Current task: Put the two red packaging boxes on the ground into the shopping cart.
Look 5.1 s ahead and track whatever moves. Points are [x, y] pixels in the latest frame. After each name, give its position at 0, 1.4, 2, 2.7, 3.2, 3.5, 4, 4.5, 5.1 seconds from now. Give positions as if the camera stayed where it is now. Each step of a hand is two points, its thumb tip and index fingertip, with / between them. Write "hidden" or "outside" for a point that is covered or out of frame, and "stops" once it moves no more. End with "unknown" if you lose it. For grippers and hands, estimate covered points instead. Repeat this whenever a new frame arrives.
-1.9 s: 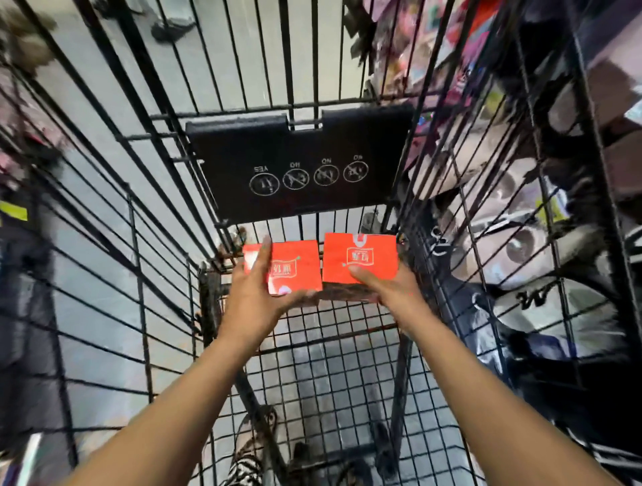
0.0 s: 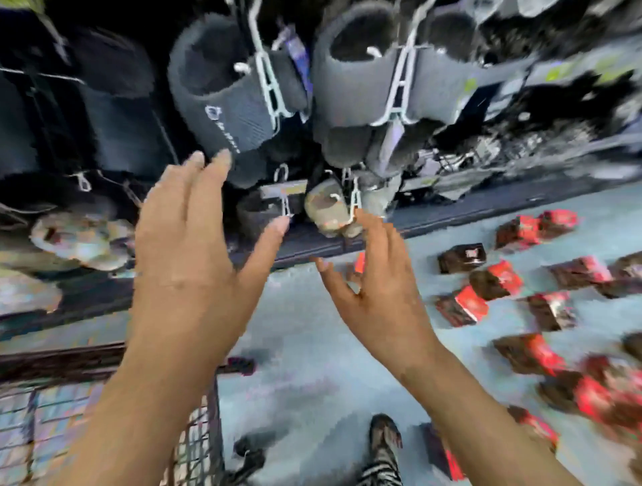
red packaging box: [357, 267] [373, 274] [403, 298] [444, 299] [303, 437] hidden outside outside outside
red packaging box: [461, 306] [464, 310] [454, 315] [523, 325] [528, 336] hidden outside outside outside
left hand: [280, 221]/[217, 165] [378, 291]/[386, 259] [403, 308]/[416, 281] [450, 313]/[445, 256] outside/[205, 286] unknown
right hand: [322, 257]/[351, 216] [453, 320]/[479, 310] [444, 319]/[460, 317] [517, 333]/[511, 324] [522, 368]/[458, 290] outside/[113, 319] outside outside outside

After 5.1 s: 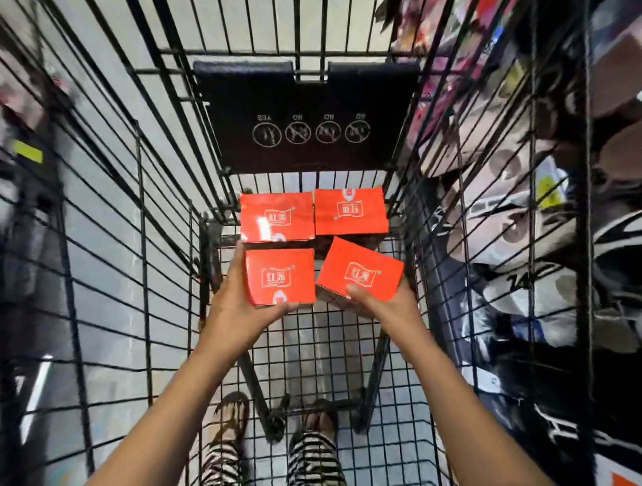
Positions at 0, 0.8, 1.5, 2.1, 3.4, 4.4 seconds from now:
red packaging box: [280, 278] [284, 260] [275, 268] stops
red packaging box: [359, 275] [357, 257] [353, 263] stops
left hand: [298, 306]/[244, 237] [298, 282]/[249, 227] outside outside outside unknown
right hand: [345, 292]/[369, 268] [345, 270]/[376, 244] unknown

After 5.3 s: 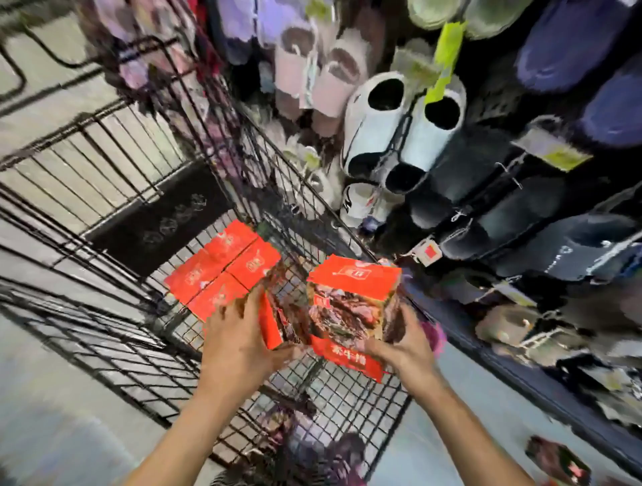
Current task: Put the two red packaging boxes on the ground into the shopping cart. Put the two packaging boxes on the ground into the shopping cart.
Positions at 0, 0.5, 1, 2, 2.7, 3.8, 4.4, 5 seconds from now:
red packaging box: [276, 321] [240, 342] [252, 325] [246, 317] [241, 322] stops
red packaging box: [352, 314] [294, 303] [286, 284] [277, 284] stops
black packaging box: [564, 466] [564, 466] [564, 466] [564, 466] [564, 466] [564, 466] [571, 471] [596, 484]
left hand: [307, 353]/[258, 286] [276, 332]/[238, 304] [273, 330]/[204, 327] [271, 320]/[199, 317] [333, 297]/[293, 269] outside outside/[585, 467] outside/[621, 478]
right hand: [354, 352]/[374, 305] [305, 326]/[305, 289] [288, 296]/[287, 270] [279, 303]/[278, 247] [356, 315]/[365, 278] outside outside outside

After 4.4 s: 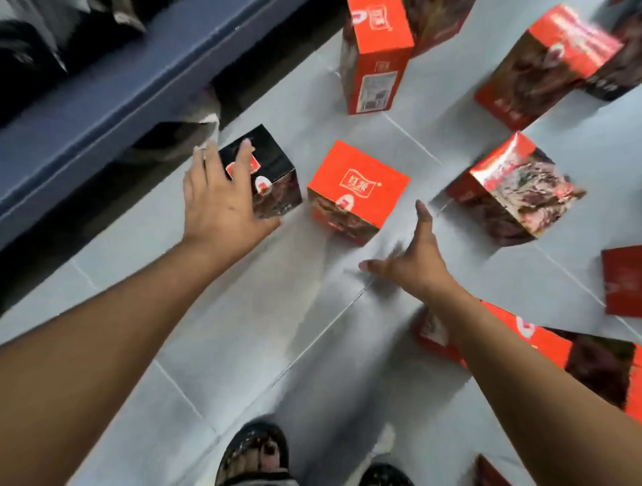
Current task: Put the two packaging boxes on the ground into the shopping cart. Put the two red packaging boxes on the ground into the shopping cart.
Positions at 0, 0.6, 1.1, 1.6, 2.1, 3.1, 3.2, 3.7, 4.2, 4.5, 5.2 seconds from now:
black packaging box: [261, 172] [114, 175] hidden hidden hidden hidden hidden hidden hidden hidden hidden
red packaging box: [356, 191] [327, 236] hidden hidden hidden hidden hidden hidden hidden hidden hidden
left hand: [284, 218]/[241, 140] [179, 225]/[112, 79] unknown
right hand: [355, 262]/[414, 199] [325, 252]/[376, 202] unknown

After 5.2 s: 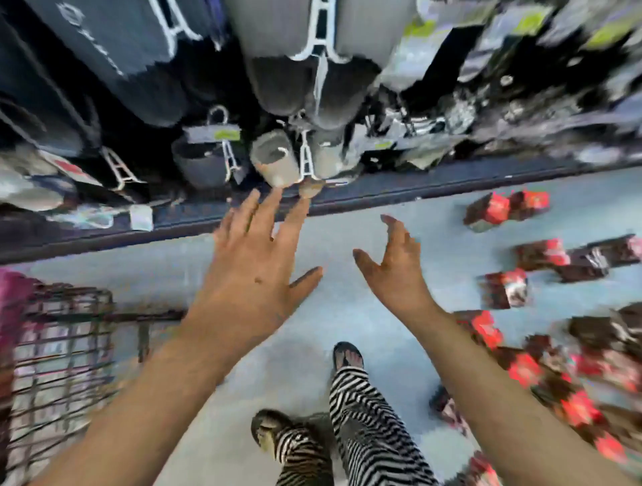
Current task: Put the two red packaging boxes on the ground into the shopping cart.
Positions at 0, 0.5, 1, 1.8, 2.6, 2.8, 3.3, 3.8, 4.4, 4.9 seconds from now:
red packaging box: [476, 329] [476, 329] [476, 329] [484, 331] [561, 279] [541, 270] [357, 392] hidden outside outside
red packaging box: [516, 366] [516, 366] [516, 366] [522, 368] [638, 331] [641, 312] [512, 368] hidden hidden outside
left hand: [322, 267]/[299, 204] [463, 338]/[471, 298] [506, 340]/[521, 318] [482, 345]/[499, 326] [594, 311]/[579, 252] [583, 307]/[559, 236] [430, 485]/[350, 331] unknown
right hand: [354, 252]/[380, 224] [524, 368]/[543, 363] [541, 386]/[564, 398] [497, 361]/[506, 380] [619, 336]/[608, 335] [619, 319]/[605, 304] [485, 376]/[474, 336] unknown

